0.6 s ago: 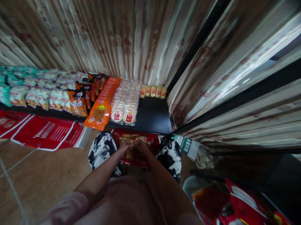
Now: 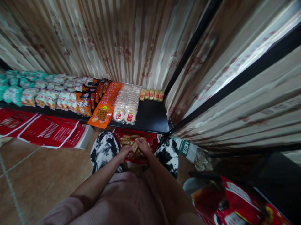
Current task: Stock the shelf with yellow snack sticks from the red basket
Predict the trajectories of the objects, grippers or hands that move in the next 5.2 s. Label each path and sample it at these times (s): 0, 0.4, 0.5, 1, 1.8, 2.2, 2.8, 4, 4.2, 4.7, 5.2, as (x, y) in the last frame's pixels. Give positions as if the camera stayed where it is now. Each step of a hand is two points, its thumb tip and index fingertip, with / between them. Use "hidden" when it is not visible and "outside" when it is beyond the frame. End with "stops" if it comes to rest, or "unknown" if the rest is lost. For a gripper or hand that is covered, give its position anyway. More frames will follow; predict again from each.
yellow wrapped snack stick: (135, 147) (137, 146) (138, 146) (137, 145) (145, 139) (145, 135) (146, 131) (152, 117) (152, 115) (151, 109) (150, 102)
left hand: (134, 148)/(133, 149) (135, 147)/(134, 147) (135, 146)/(135, 146) (134, 141)/(136, 140) (141, 136)/(142, 132) (143, 130)/(143, 130) (144, 127)/(142, 128) (151, 122)/(148, 120) (150, 121)/(148, 119) (149, 119)/(150, 114) (149, 108)/(151, 106)
right hand: (136, 139)/(136, 144) (139, 138)/(137, 139) (140, 138)/(138, 138) (142, 140)/(139, 140) (146, 135)/(144, 139) (148, 132)/(144, 137) (149, 132)/(145, 133) (152, 119)/(153, 119) (152, 118)/(152, 118) (152, 112)/(152, 111) (151, 104)/(151, 103)

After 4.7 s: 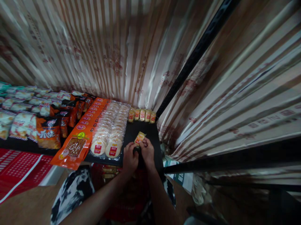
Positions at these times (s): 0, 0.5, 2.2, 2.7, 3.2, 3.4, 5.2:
yellow wrapped snack stick: (139, 139) (138, 127) (137, 117) stops
left hand: (136, 152)/(138, 146) (137, 135)/(139, 131) unknown
right hand: (140, 141)/(141, 138) (140, 129)/(140, 126) (138, 125)/(137, 119) (138, 132)/(135, 127) (138, 145)/(135, 139) (137, 150)/(134, 144) (113, 186)/(109, 185)

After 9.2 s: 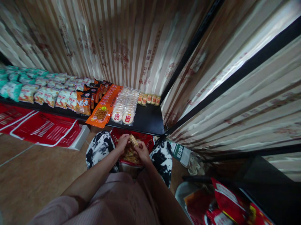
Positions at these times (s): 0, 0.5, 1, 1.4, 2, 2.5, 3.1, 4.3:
yellow wrapped snack stick: (134, 141) (134, 142) (137, 140) (140, 138) (143, 134) (144, 127) (147, 120) (148, 117)
left hand: (130, 136)/(130, 135) (131, 135)/(132, 135) (134, 137)/(134, 136) (139, 136)/(139, 136) (142, 136)/(141, 133) (144, 129)/(142, 127) (145, 124)/(146, 122) (144, 118)/(146, 118)
right hand: (134, 145)/(136, 145) (137, 147)/(138, 143) (141, 145)/(140, 140) (145, 139)/(142, 135) (147, 136)/(148, 128) (146, 129)/(146, 127) (149, 123)/(149, 121) (150, 120)/(149, 119)

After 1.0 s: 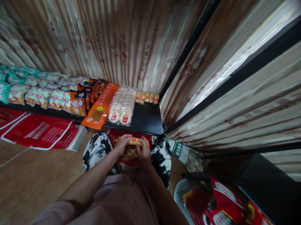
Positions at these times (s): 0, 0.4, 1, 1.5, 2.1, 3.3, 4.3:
yellow wrapped snack stick: (135, 141) (138, 139) (141, 135) (142, 128) (145, 121) (146, 117) (147, 110)
left hand: (132, 138)/(132, 137) (137, 138)/(137, 137) (141, 137)/(139, 134) (142, 130)/(140, 128) (143, 124)/(144, 122) (142, 118)/(144, 118) (146, 113)/(145, 111)
right hand: (139, 146)/(138, 141) (143, 140)/(140, 135) (145, 136)/(147, 128) (145, 130)/(145, 127) (147, 123)/(147, 121) (148, 119)/(147, 118) (148, 114)/(149, 111)

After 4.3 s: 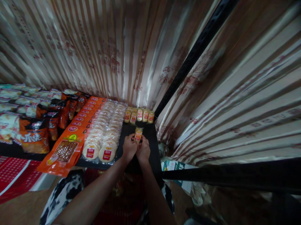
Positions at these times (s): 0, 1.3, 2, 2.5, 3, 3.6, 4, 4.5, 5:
yellow wrapped snack stick: (138, 134) (141, 119) (140, 118) stops
left hand: (135, 140)/(135, 135) (139, 126)/(139, 123) (138, 128)/(139, 123) (137, 128)/(137, 123) (139, 134)/(142, 131) (132, 155)/(137, 153) (126, 168)/(130, 164) (122, 190)/(128, 177) (105, 209)/(108, 205)
right hand: (138, 141)/(141, 135) (140, 127)/(145, 119) (139, 128)/(141, 121) (139, 129)/(140, 121) (138, 134)/(137, 127) (133, 153)/(130, 148) (128, 167)/(126, 158) (123, 183)/(125, 169) unknown

